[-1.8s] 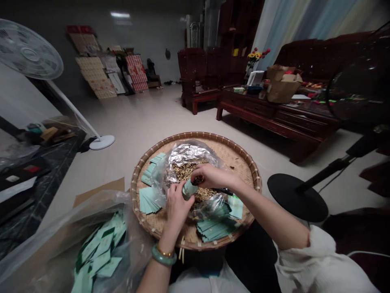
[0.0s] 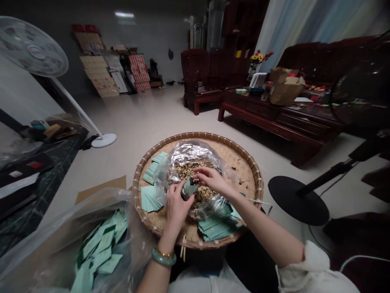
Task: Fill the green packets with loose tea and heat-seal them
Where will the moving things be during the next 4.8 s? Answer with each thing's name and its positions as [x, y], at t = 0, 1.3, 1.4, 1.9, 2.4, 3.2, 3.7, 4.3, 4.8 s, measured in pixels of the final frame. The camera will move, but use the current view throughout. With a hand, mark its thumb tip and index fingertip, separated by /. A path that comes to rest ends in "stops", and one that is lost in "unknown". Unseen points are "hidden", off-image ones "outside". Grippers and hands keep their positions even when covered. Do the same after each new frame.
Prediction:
green tea packet: [189, 190] [190, 187] [192, 186] [197, 191] [198, 194] [195, 196] [194, 197] [195, 204] [195, 202]
left hand: [190, 194]/[186, 181] [195, 196]/[189, 184] [193, 196]/[192, 196] [199, 202]/[196, 204] [199, 203]/[199, 199] [200, 195]/[200, 194] [202, 206]/[199, 198] [198, 207]/[199, 194] [195, 210]/[199, 194]
right hand: [197, 175]/[191, 172] [197, 182]/[198, 184] [200, 179]/[200, 183] [198, 177]/[206, 186] [197, 187]/[202, 188] [195, 187]/[201, 190] [205, 184]/[200, 186] [201, 206]/[204, 205] [205, 200]/[204, 203]

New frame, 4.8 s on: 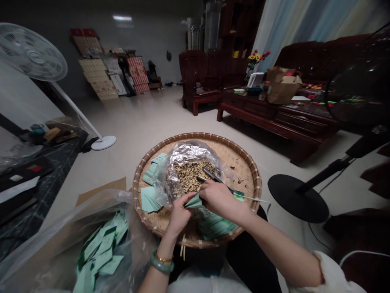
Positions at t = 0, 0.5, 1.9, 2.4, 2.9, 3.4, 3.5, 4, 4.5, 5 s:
green tea packet: [194, 201] [194, 199] [191, 198] [188, 195] [185, 204] [192, 199] [192, 201] [195, 204] [190, 196] [195, 200]
black handheld heat sealer: [215, 179] [215, 179] [215, 179] [215, 179] [215, 179] [215, 179] [215, 179] [215, 179] [213, 179] [206, 187]
left hand: [194, 209]/[198, 193] [196, 206]/[198, 195] [196, 205]/[195, 196] [195, 204]/[193, 196] [194, 206]/[193, 197] [193, 198]/[195, 195] [189, 193]/[194, 195] [203, 203]/[200, 203] [197, 196]/[195, 194] [204, 201]/[200, 200]
right hand: [204, 199]/[203, 202] [204, 192]/[206, 194] [200, 190]/[198, 192] [197, 172]/[197, 172] [196, 177]/[190, 169] [190, 189]/[197, 193] [190, 189]/[194, 193] [187, 183]/[195, 191] [209, 183]/[210, 175] [203, 190]/[198, 189]

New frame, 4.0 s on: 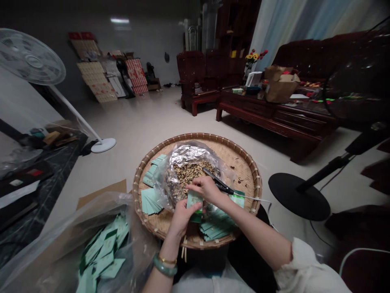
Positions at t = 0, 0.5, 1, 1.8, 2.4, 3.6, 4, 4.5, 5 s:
green tea packet: [195, 205] [190, 198] [195, 202] [193, 198] [196, 202] [193, 195] hidden hidden hidden
black handheld heat sealer: [221, 184] [213, 179] [206, 188] [214, 184] [211, 188] hidden [216, 185] stops
left hand: [203, 204]/[201, 204] [198, 198]/[195, 196] [205, 202]/[201, 201] [195, 199]/[196, 203] [196, 200]/[198, 205] [189, 199]/[190, 201] [171, 197]/[168, 191] [190, 201]/[190, 198] [190, 203]/[190, 200]
right hand: [187, 184]/[195, 192] [210, 183]/[210, 176] [203, 191]/[199, 190] [207, 184]/[206, 186] [205, 190]/[204, 189] [200, 171]/[198, 182] [204, 226]/[203, 225] [204, 229]/[201, 225] [202, 236]/[201, 231]

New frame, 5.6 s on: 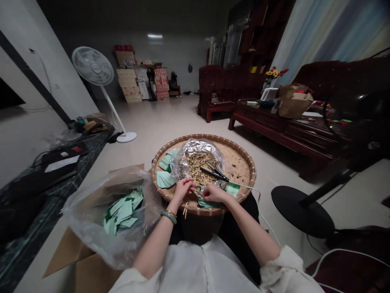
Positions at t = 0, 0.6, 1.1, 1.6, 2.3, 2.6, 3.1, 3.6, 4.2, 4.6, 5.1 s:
green tea packet: [205, 203] [207, 188] [198, 181] [195, 175] [198, 178] [195, 174] [197, 175] [196, 179] [189, 177] stops
left hand: [193, 182]/[194, 180] [204, 191]/[203, 183] [199, 179]/[198, 186] [196, 172]/[194, 181] [198, 178]/[198, 182] [193, 174]/[191, 175] [189, 168]/[194, 171] [193, 183]/[197, 173] [189, 180]/[187, 173] stops
right hand: [206, 199]/[204, 201] [211, 183]/[211, 184] [205, 175]/[199, 167] [201, 170]/[198, 160] [201, 171]/[204, 174] [203, 170]/[204, 176] [201, 169]/[195, 176] unknown

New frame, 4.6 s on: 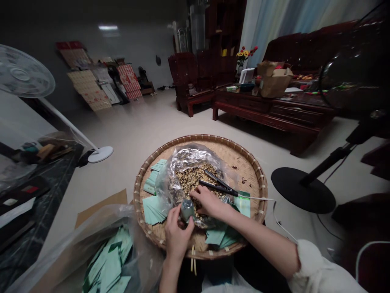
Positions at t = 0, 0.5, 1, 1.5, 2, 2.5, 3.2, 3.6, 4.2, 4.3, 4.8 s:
green tea packet: [187, 211] [186, 211] [186, 212] [186, 210] [187, 207] [193, 197] [192, 198] [193, 202] [191, 203] [191, 203] [197, 200]
left hand: [189, 216]/[183, 205] [189, 216]/[183, 204] [189, 216]/[183, 204] [189, 217]/[183, 204] [189, 212]/[184, 198] [194, 201]/[190, 188] [193, 202]/[188, 190] [195, 203]/[191, 193] [195, 204]/[189, 192] [195, 205]/[188, 192] [196, 212]/[194, 213]
right hand: [201, 210]/[191, 198] [197, 198]/[190, 191] [196, 195]/[190, 188] [196, 199]/[189, 192] [198, 189]/[194, 186] [198, 188]/[192, 186] [198, 184]/[191, 179] [194, 195]/[192, 196] [196, 200]/[194, 199] [197, 196]/[197, 198] [205, 187]/[207, 192]

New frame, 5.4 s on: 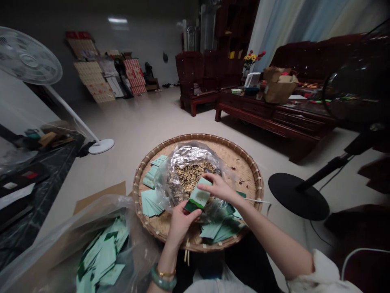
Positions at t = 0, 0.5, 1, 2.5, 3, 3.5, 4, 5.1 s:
green tea packet: [199, 196] [198, 210] [196, 202] [199, 203] [199, 202] [197, 200] [196, 199] hidden
black handheld heat sealer: [219, 182] [219, 182] [214, 182] [212, 188] [213, 188] [212, 186] [218, 177] [218, 182]
left hand: [202, 210]/[197, 207] [197, 200]/[200, 203] [201, 202]/[200, 201] [202, 199]/[203, 200] [201, 199]/[202, 201] [199, 197]/[201, 199] [197, 198]/[199, 198] [182, 204]/[178, 191]
right hand: [198, 187]/[200, 182] [193, 193]/[207, 198] [212, 186]/[210, 172] [208, 192]/[203, 187] [208, 192]/[205, 187] [207, 191]/[205, 187] [212, 177]/[212, 170] [208, 220]/[211, 221]

